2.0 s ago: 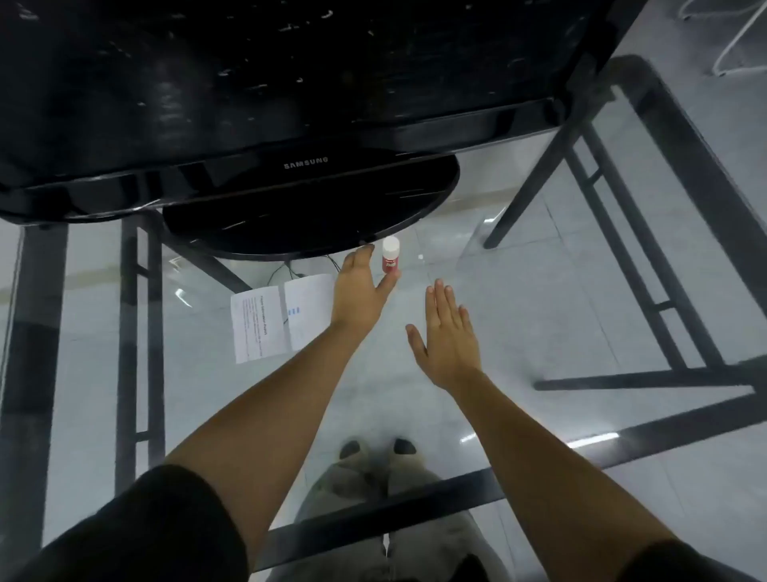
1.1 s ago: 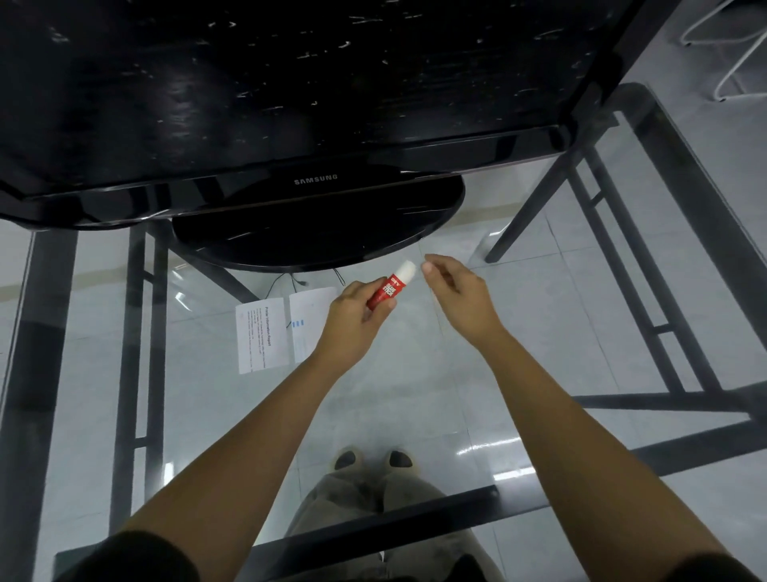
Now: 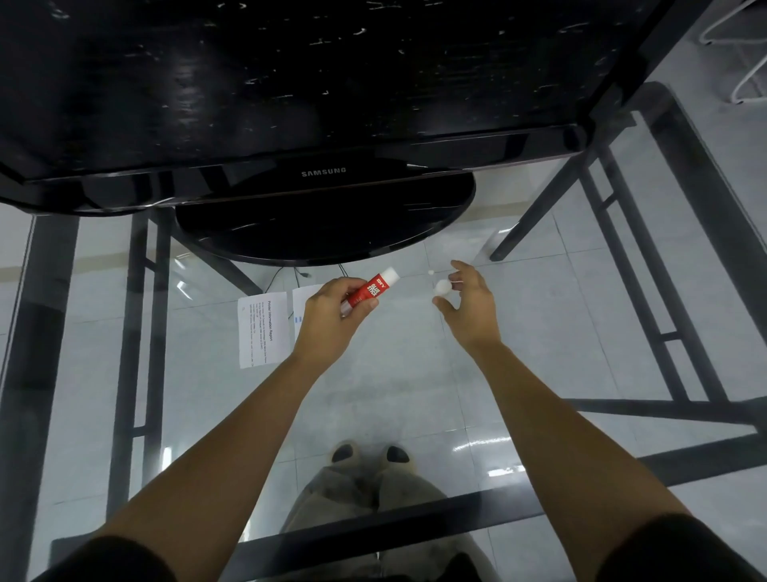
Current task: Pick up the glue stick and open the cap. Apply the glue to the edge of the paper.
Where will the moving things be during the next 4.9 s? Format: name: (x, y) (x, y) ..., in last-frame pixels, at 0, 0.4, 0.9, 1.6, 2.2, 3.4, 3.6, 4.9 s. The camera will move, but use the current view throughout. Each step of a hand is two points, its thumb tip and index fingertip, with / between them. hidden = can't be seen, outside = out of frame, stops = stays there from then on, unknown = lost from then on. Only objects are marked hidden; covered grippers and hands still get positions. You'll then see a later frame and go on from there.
red and white glue stick: (369, 290) (377, 272) (382, 259) (363, 254) (348, 265) (334, 269) (319, 261) (285, 334)
paper piece with blue marks: (301, 310) (301, 310) (301, 310) (301, 310) (301, 310) (301, 310) (301, 310) (347, 346)
left hand: (375, 299)/(365, 281) (384, 280)/(355, 275) (339, 263)/(349, 278) (327, 276)/(331, 264) (313, 310)/(303, 303) (311, 313)/(291, 290) (309, 307)/(282, 271) (256, 320)/(272, 321)
right hand: (436, 300)/(452, 265) (422, 257)/(417, 254) (396, 238)/(384, 252) (374, 227)/(366, 252) (361, 234)/(351, 252) (335, 241)/(337, 258) (319, 234)/(321, 250) (356, 367)/(361, 324)

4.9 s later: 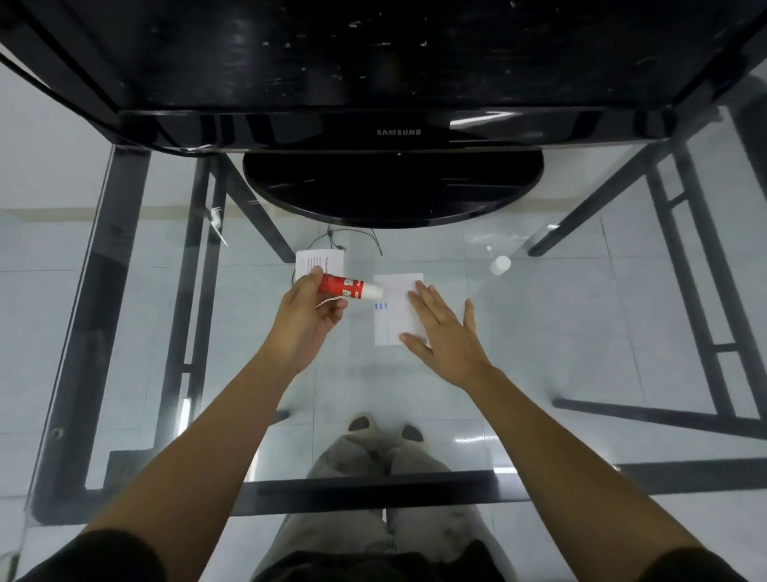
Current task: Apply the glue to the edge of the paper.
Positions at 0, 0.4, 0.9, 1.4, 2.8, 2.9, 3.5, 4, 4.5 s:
red and white glue stick: (345, 288) (371, 315) (384, 324) (378, 291) (394, 277) (395, 276) (404, 273) (409, 259) (408, 255)
paper piece with blue marks: (399, 310) (418, 314) stops
left hand: (321, 270)/(334, 273) (386, 331)/(381, 315) (393, 336)/(390, 323) (388, 300)/(384, 288) (404, 291)/(396, 279) (405, 291)/(395, 279) (413, 289)/(406, 278) (420, 274)/(414, 264) (417, 266)/(410, 255)
right hand: (405, 332)/(414, 290) (405, 335)/(413, 288) (402, 336)/(412, 288) (404, 334)/(412, 289) (409, 344)/(413, 314) (411, 345)/(415, 314) (411, 348)/(415, 315) stops

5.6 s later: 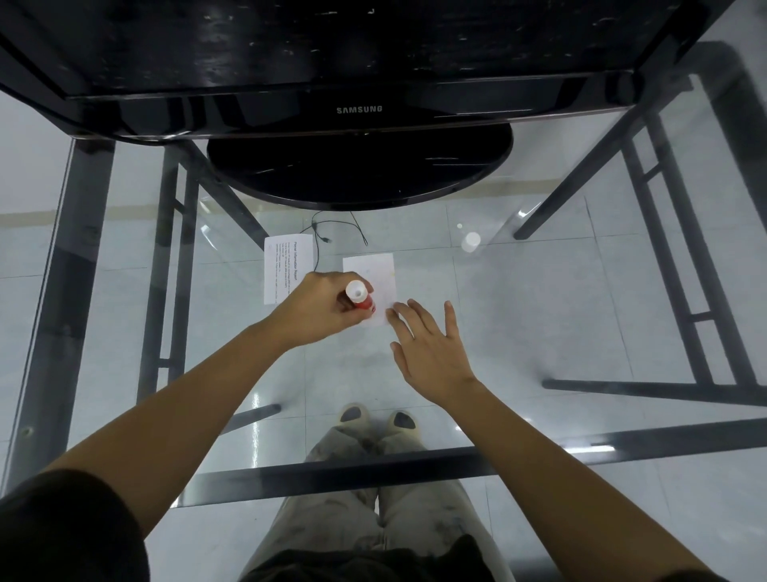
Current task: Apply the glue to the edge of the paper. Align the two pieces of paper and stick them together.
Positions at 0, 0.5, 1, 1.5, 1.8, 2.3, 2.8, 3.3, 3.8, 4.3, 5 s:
red and white glue stick: (361, 296) (366, 304) (366, 289) (357, 259) (378, 288) (387, 277) (378, 243) (389, 245) (447, 214) stops
paper piece with blue marks: (375, 283) (375, 283) (375, 283) (375, 283) (375, 283) (375, 283) (375, 283) (375, 283) (375, 283) (375, 283) (326, 288)
paper piece with black text: (288, 266) (288, 266) (288, 266) (288, 266) (288, 266) (288, 266) (288, 266) (288, 266) (288, 266) (288, 266) (301, 280)
left hand: (371, 309)/(368, 297) (377, 320)/(375, 306) (377, 304)/(374, 291) (369, 274)/(364, 262) (387, 300)/(385, 288) (393, 290)/(391, 279) (385, 252)/(378, 243) (392, 251)/(383, 244) (450, 233)/(442, 207) (415, 236)/(418, 202) (295, 312)/(293, 284)
right hand: (392, 341)/(391, 307) (391, 343)/(391, 310) (392, 347)/(393, 314) (394, 349)/(395, 315) (395, 349)/(395, 315) (396, 350)/(395, 316) (396, 351)/(395, 317) (412, 309)/(417, 285) (427, 303)/(455, 267) (429, 298)/(457, 265) (363, 304)/(394, 267)

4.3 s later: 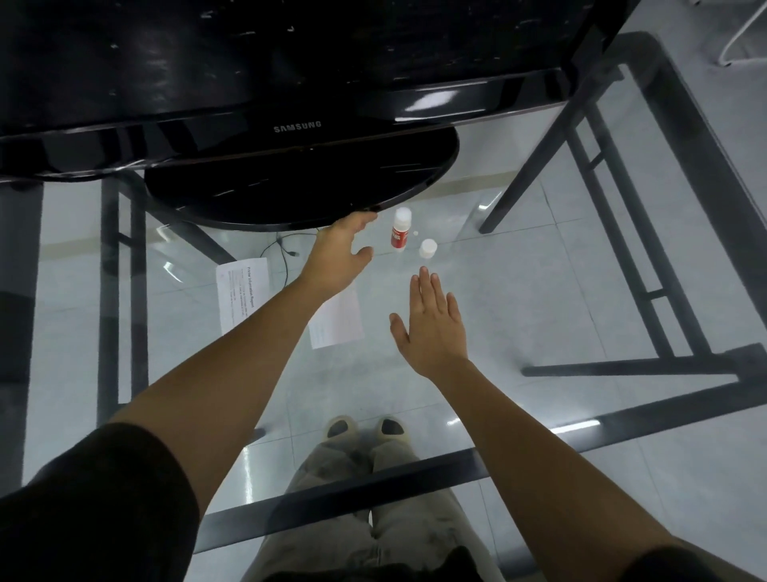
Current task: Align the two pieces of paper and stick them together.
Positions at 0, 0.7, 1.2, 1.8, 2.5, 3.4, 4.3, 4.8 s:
paper piece with blue marks: (337, 317) (319, 306) (323, 303) (355, 294) (376, 290) (323, 308) stops
paper piece with black text: (243, 293) (258, 307) (277, 321) (304, 315) (331, 308) hidden hidden hidden
left hand: (371, 249)/(369, 214) (256, 340)/(251, 311) (271, 343)/(271, 309) (302, 336)/(299, 302) (333, 325)/(326, 291) (297, 273)/(303, 282) (297, 293)/(297, 288) (299, 291)/(300, 290)
right hand: (392, 310)/(417, 273) (325, 323)/(353, 282) (329, 325)/(359, 278) (363, 308)/(378, 283) (385, 303)/(385, 278) (344, 317)/(354, 282) (353, 293)/(348, 282) (352, 292)/(350, 281)

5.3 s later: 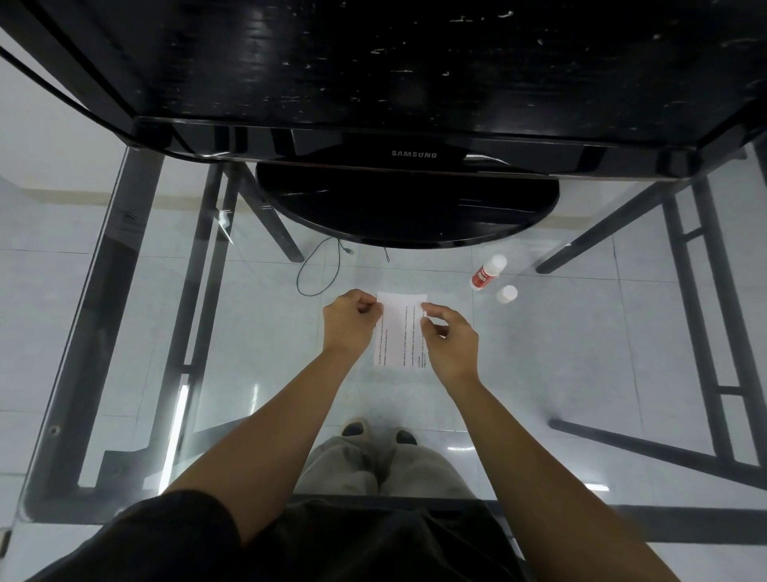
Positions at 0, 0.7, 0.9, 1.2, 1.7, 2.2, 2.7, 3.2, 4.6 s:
left hand: (374, 303)/(372, 303) (372, 303)/(372, 303) (372, 303)/(372, 303) (370, 305)/(372, 306) (373, 306)/(372, 306) (372, 306)/(368, 297) (376, 319)/(375, 292) (384, 341)/(376, 298) (387, 399)/(391, 347)
right hand: (424, 317)/(424, 306) (423, 316)/(423, 305) (423, 317)/(424, 305) (425, 316)/(424, 306) (423, 315)/(424, 305) (423, 316)/(425, 305) (417, 330)/(419, 297) (409, 342)/(413, 299) (409, 355)/(418, 300)

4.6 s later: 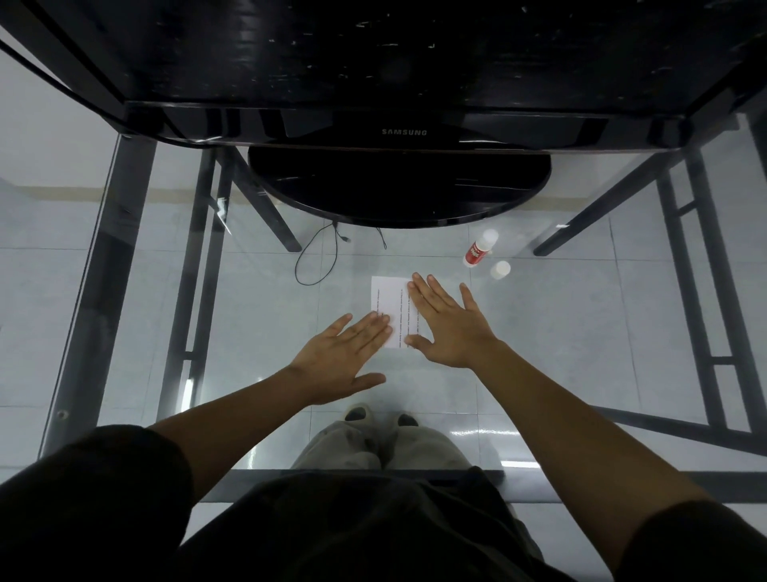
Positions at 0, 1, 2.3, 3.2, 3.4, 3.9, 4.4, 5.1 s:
left hand: (384, 375)/(387, 324) (382, 372)/(389, 325) (389, 361)/(395, 317) (382, 333)/(377, 296) stops
right hand: (405, 333)/(413, 279) (404, 343)/(408, 305) (401, 341)/(408, 304) (403, 343)/(411, 303) (395, 362)/(398, 317) (412, 376)/(412, 326) (404, 368)/(399, 323) (410, 348)/(407, 307)

